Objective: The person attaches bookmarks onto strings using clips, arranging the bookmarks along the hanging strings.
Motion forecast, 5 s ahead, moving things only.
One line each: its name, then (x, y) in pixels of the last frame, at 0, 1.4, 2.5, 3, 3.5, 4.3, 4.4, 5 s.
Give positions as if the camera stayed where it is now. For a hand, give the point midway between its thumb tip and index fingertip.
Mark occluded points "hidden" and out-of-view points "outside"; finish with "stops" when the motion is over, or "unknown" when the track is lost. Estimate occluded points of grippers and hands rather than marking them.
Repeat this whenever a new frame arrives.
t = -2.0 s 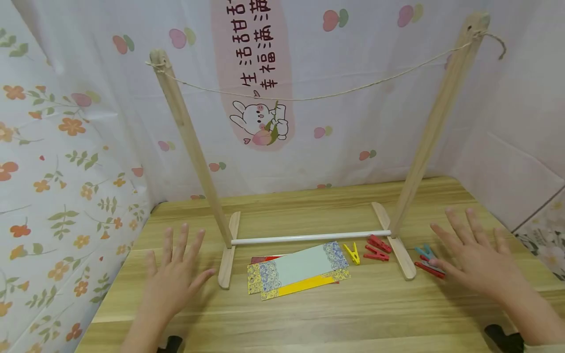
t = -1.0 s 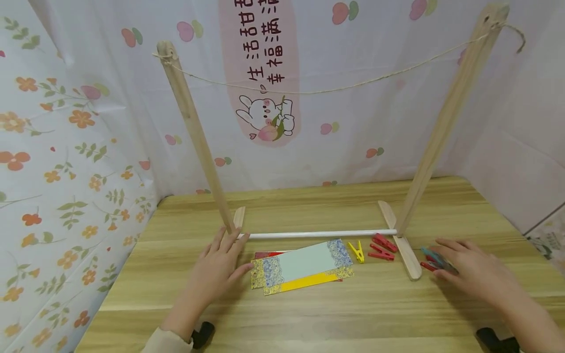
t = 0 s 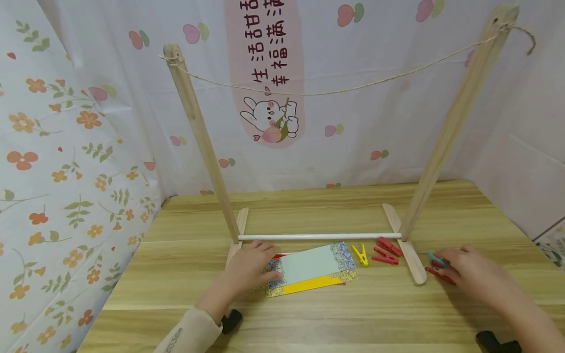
pale green bookmark with blue ends: (310, 265) (310, 267) (309, 267) (306, 270) (305, 272) (287, 257) (283, 255) (269, 239)
gray clothespin: (439, 268) (439, 268) (437, 267) (434, 262) (429, 259) (402, 249) (397, 248) (365, 235)
left hand: (284, 264) (289, 273) (289, 273) (284, 274) (278, 272) (262, 265) (257, 265) (243, 256)
right hand: (442, 266) (447, 277) (441, 274) (434, 266) (426, 263) (397, 252) (392, 251) (361, 239)

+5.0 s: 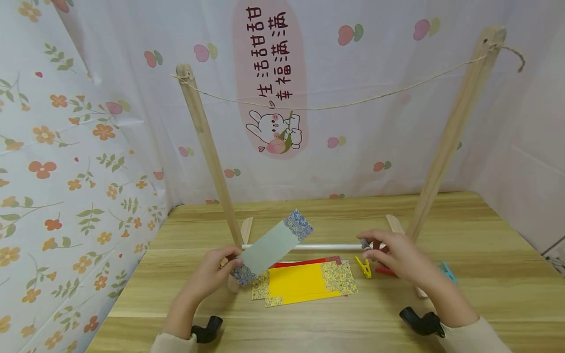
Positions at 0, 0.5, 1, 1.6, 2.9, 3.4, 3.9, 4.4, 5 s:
pale green bookmark with blue ends: (272, 247) (264, 233) (258, 219) (245, 198) (217, 157) (217, 151) stops
gray clothespin: (367, 244) (340, 229) (307, 208) (276, 179) (225, 117) (226, 93) (227, 81) (226, 83) (222, 83)
left hand: (246, 264) (240, 254) (236, 244) (228, 227) (214, 195) (216, 189) (218, 187) stops
right hand: (363, 248) (337, 233) (302, 211) (274, 178) (222, 115) (222, 88) (223, 75) (221, 73) (214, 74)

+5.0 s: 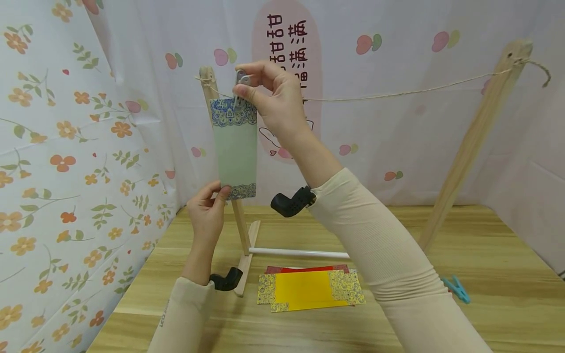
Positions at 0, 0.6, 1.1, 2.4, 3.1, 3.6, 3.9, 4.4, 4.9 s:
pale green bookmark with blue ends: (236, 149) (237, 154) (241, 161) stops
gray clothespin: (241, 86) (241, 93) (238, 101) stops
yellow clothespin: (375, 275) (375, 275) (375, 275) (375, 275) (375, 275) (375, 275) (374, 278) (375, 281) (377, 287)
left hand: (231, 186) (233, 190) (235, 188) (291, 243) (305, 271) (305, 281) (304, 285) (302, 289) (300, 291)
right hand: (237, 77) (238, 83) (240, 91) (333, 185) (366, 237) (368, 257) (368, 268) (372, 272) (371, 285)

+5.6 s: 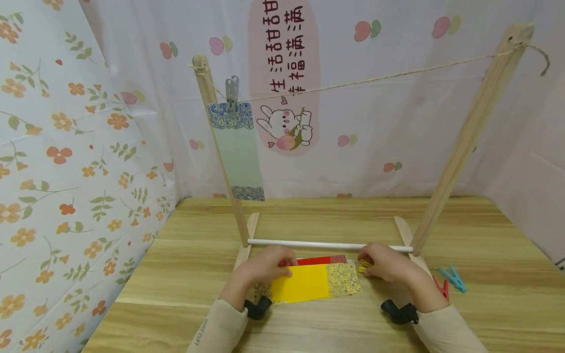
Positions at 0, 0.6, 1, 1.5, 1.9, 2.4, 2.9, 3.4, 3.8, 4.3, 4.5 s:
yellow bookmark with patterned ends: (300, 281) (296, 273) (293, 265) (295, 249) (291, 236) (282, 219) (271, 199) (268, 182) (268, 170) (269, 160) (270, 158)
yellow clothespin: (364, 266) (359, 259) (357, 252) (352, 245) (347, 242) (337, 233) (317, 208) (303, 178) (291, 150) (289, 119) (285, 110)
left hand: (297, 275) (292, 267) (288, 259) (285, 248) (278, 240) (266, 226) (254, 208) (255, 197) (258, 185) (260, 175) (261, 172)
right hand: (364, 269) (357, 260) (354, 251) (350, 242) (345, 238) (336, 230) (318, 204) (306, 173) (295, 145) (299, 112) (294, 102)

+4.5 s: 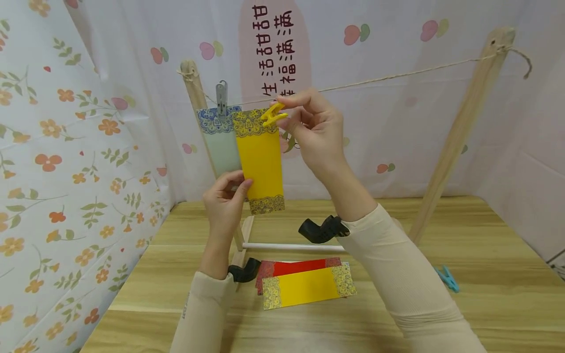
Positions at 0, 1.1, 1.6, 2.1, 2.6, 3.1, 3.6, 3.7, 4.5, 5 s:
yellow clothespin: (273, 115) (265, 93) (263, 93) (261, 94) (263, 101) (261, 109) stops
left hand: (252, 176) (257, 171) (257, 168) (257, 166) (255, 176) (254, 195) (281, 221) (287, 230) (307, 265) (306, 276)
right hand: (283, 106) (268, 80) (263, 79) (259, 80) (263, 90) (291, 107) (319, 183) (325, 195) (380, 233) (400, 239)

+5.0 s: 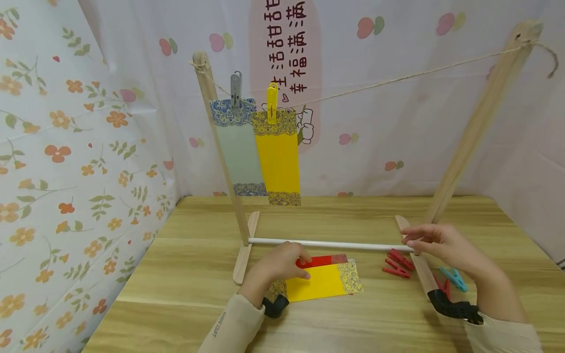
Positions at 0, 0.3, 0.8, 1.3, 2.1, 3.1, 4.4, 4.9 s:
yellow bookmark with patterned ends: (315, 282) (315, 282) (315, 283) (318, 286) (318, 290) (315, 284) (306, 232) (305, 209)
red clothespin: (401, 260) (401, 260) (394, 262) (393, 263) (392, 257) (388, 255) (369, 234) (359, 208)
left hand: (314, 273) (313, 278) (312, 284) (315, 288) (310, 290) (312, 279) (295, 235) (292, 215)
right hand: (410, 238) (404, 245) (396, 260) (398, 268) (390, 259) (383, 253) (365, 233) (355, 205)

